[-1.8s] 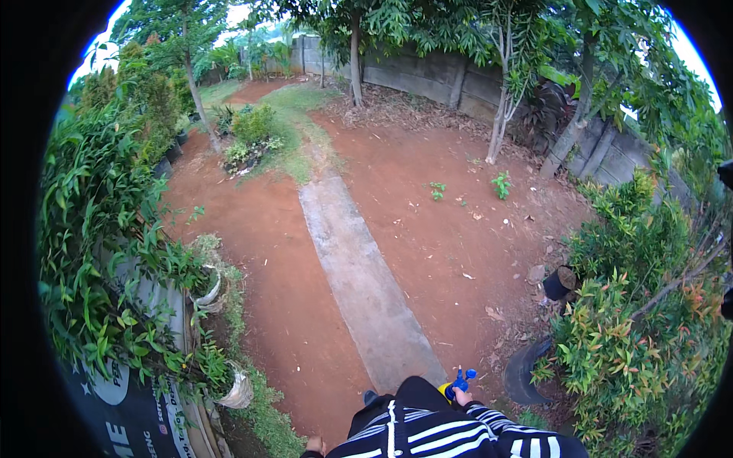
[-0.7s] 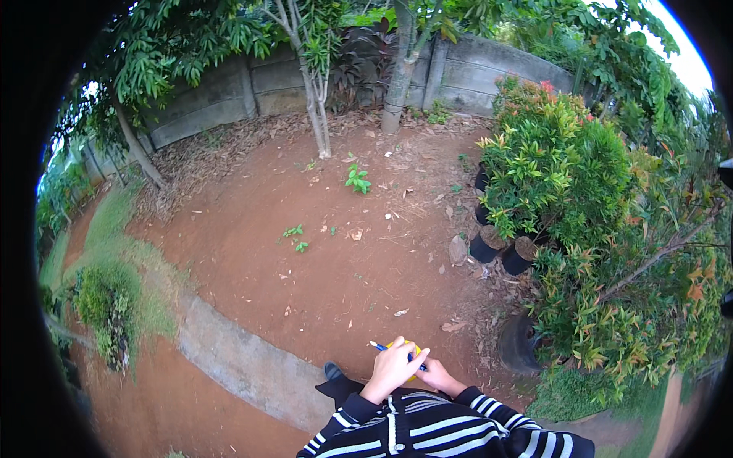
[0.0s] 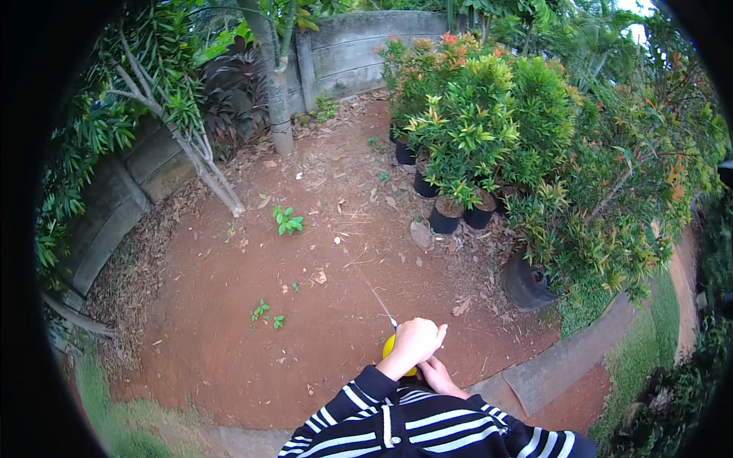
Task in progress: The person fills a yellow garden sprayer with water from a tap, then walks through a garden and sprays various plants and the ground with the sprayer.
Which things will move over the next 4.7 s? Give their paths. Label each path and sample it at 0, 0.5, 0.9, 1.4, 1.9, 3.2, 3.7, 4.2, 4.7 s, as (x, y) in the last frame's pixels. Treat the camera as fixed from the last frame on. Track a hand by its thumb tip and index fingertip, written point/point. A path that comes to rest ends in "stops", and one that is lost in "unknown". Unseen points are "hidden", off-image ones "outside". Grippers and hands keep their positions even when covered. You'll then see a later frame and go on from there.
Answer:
yellow garden sprayer with blue pump top: (397, 354) (417, 317) (451, 309) (453, 297) (458, 279) (312, 171) (318, 144) (331, 125) (332, 119)
left hand: (450, 328)/(430, 339) (474, 294)/(455, 301) (476, 299)/(479, 297) (489, 300)/(492, 299) (496, 290)/(495, 291) (346, 126)/(338, 138) (336, 106)/(330, 118) (340, 87)/(335, 99) (330, 86)/(332, 94)
right hand: (417, 359)/(416, 366) (431, 330)/(425, 342) (461, 318)/(449, 325) (461, 320)/(460, 322) (467, 307)/(464, 308) (338, 192)/(338, 197) (334, 159)/(339, 166) (341, 138)/(344, 147) (341, 131)/(343, 138)

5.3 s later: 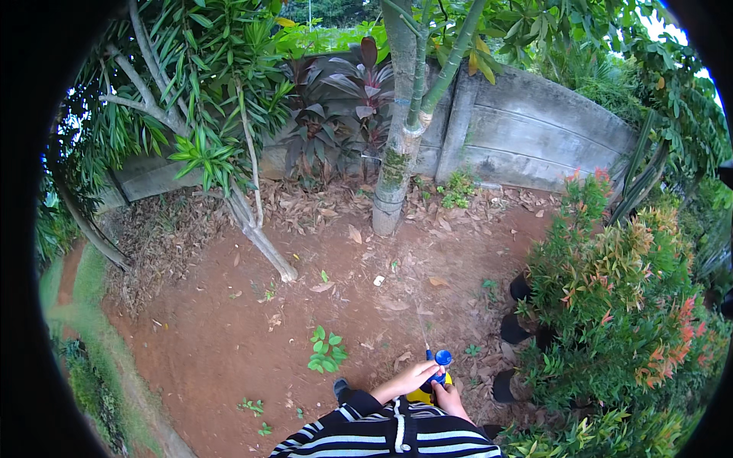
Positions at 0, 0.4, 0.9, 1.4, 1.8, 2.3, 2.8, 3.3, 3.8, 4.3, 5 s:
yellow garden sprayer with blue pump top: (429, 386) (433, 392) (436, 398) (440, 393) (464, 363) (433, 384) (387, 398) (370, 452) outside outside (279, 447)
left hand: (437, 368)/(442, 372) (438, 374)/(442, 380) (438, 378)/(442, 386) (451, 373)/(453, 380) (469, 347)/(471, 332) (426, 356)/(443, 362) (368, 371)/(389, 378) (356, 424)/(373, 430) outside outside (279, 412)/(292, 431)
right hand: (433, 381)/(431, 392) (434, 390)/(435, 401) (435, 397)/(437, 406) (444, 388)/(444, 398) (478, 370)/(479, 375) (431, 406)/(440, 390) (391, 410)/(398, 402) outside outside outside (277, 447)/(284, 454)

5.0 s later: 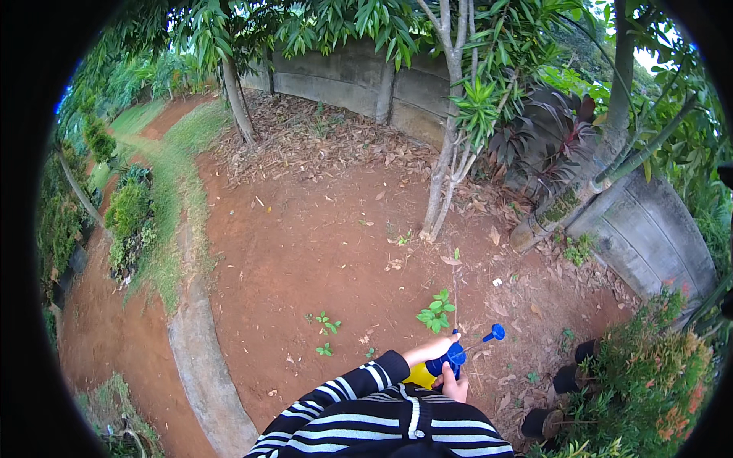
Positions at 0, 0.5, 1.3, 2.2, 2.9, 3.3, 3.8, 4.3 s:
yellow garden sprayer with blue pump top: (436, 365) (398, 343) (268, 311) (184, 286) (123, 299) (116, 307) (109, 305) (95, 300)
left hand: (460, 333)/(457, 355) (427, 317)/(421, 339) (282, 287)/(287, 309) (157, 292)/(168, 290) (108, 295)/(114, 292) (110, 306)/(113, 314) (96, 304)/(100, 314) (80, 297)/(84, 304)
right hand: (445, 364)/(442, 373) (410, 340)/(404, 350) (288, 319)/(283, 327) (178, 290)/(190, 292) (135, 308)/(139, 302) (127, 315)/(130, 310) (119, 314)/(123, 313) (106, 313)/(110, 311)

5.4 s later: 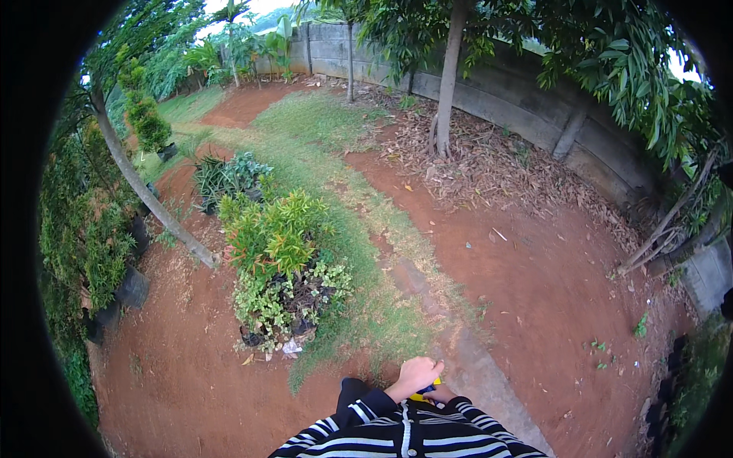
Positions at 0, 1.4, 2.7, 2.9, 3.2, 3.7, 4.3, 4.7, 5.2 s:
yellow garden sprayer with blue pump top: (426, 387) (479, 217) (442, 144) (431, 122) (425, 151) (421, 149) (416, 149) (394, 129) (379, 125)
left hand: (439, 365)/(425, 374) (494, 186)/(493, 189) (431, 152)/(428, 149) (417, 157)/(417, 168) (414, 159)/(417, 174) (418, 149)/(421, 156) (412, 144)/(417, 151) (399, 111)/(410, 109) (388, 106)/(394, 106)
right hand: (421, 398)/(424, 398) (487, 228)/(483, 236) (455, 137)/(450, 142) (446, 122)/(441, 126) (438, 131)/(431, 136) (432, 139)/(427, 142) (426, 143)/(424, 148) (409, 136)/(407, 144) (394, 131)/(390, 136)

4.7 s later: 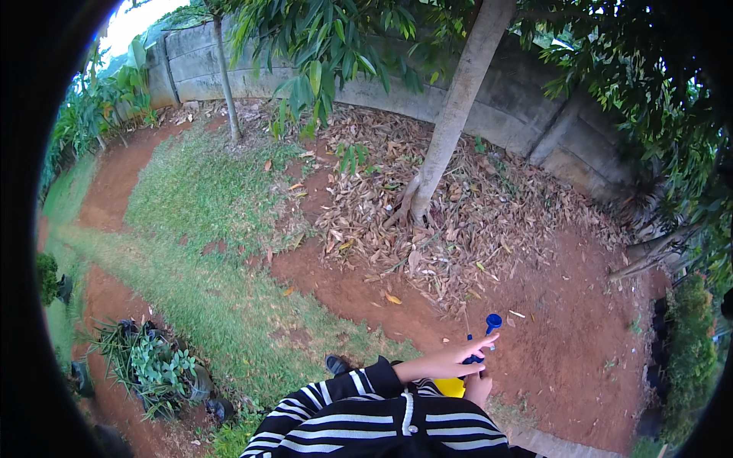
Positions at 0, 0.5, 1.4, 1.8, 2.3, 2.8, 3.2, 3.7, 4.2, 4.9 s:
yellow garden sprayer with blue pump top: (456, 379) (423, 384) (426, 442) (426, 441) (426, 443) (426, 438) (418, 431) (389, 430) (352, 418) (245, 297)
left hand: (480, 368)/(494, 341) (449, 365)/(454, 346) (465, 435)/(439, 437) (467, 437)/(442, 435) (461, 438)/(436, 436) (442, 435)/(439, 426) (425, 428)/(425, 421) (393, 421)/(394, 415) (347, 410)/(353, 404) (230, 281)/(231, 255)
right hand: (475, 363)/(470, 370) (447, 368)/(440, 379) (414, 433)/(422, 438) (415, 433)/(424, 436) (415, 435)/(422, 440) (420, 431)/(426, 436) (410, 428)/(422, 432) (384, 424)/(392, 433) (354, 414)/(366, 424) (264, 287)/(271, 299)

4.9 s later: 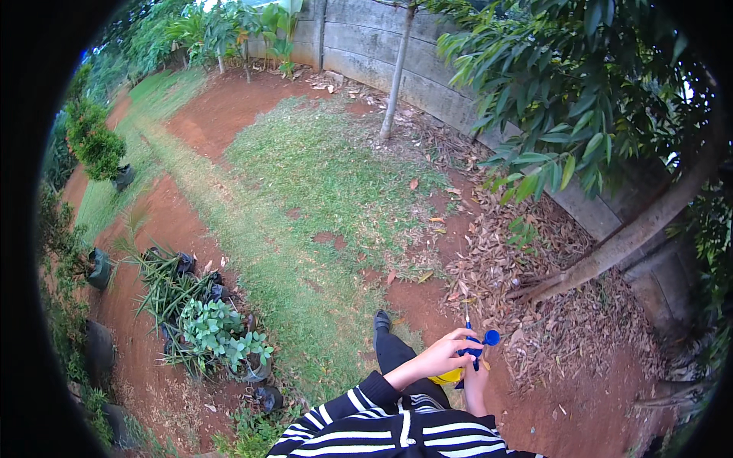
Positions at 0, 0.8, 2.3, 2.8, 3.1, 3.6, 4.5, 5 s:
yellow garden sprayer with blue pump top: (456, 366) (396, 240) (323, 91) (325, 102) (327, 102) (316, 132) stops
left hand: (471, 359)/(481, 335) (405, 223)/(405, 210) (320, 92)/(332, 85) (327, 94)/(337, 91) (325, 96)/(335, 94) (324, 122)/(333, 124) (269, 57)/(279, 62) (264, 61)/(270, 61)
right hand: (466, 357)/(462, 367) (405, 234)/(402, 242) (325, 101)/(327, 103) (330, 106)/(329, 109) (329, 109)/(328, 112) (331, 133)/(322, 138) stops

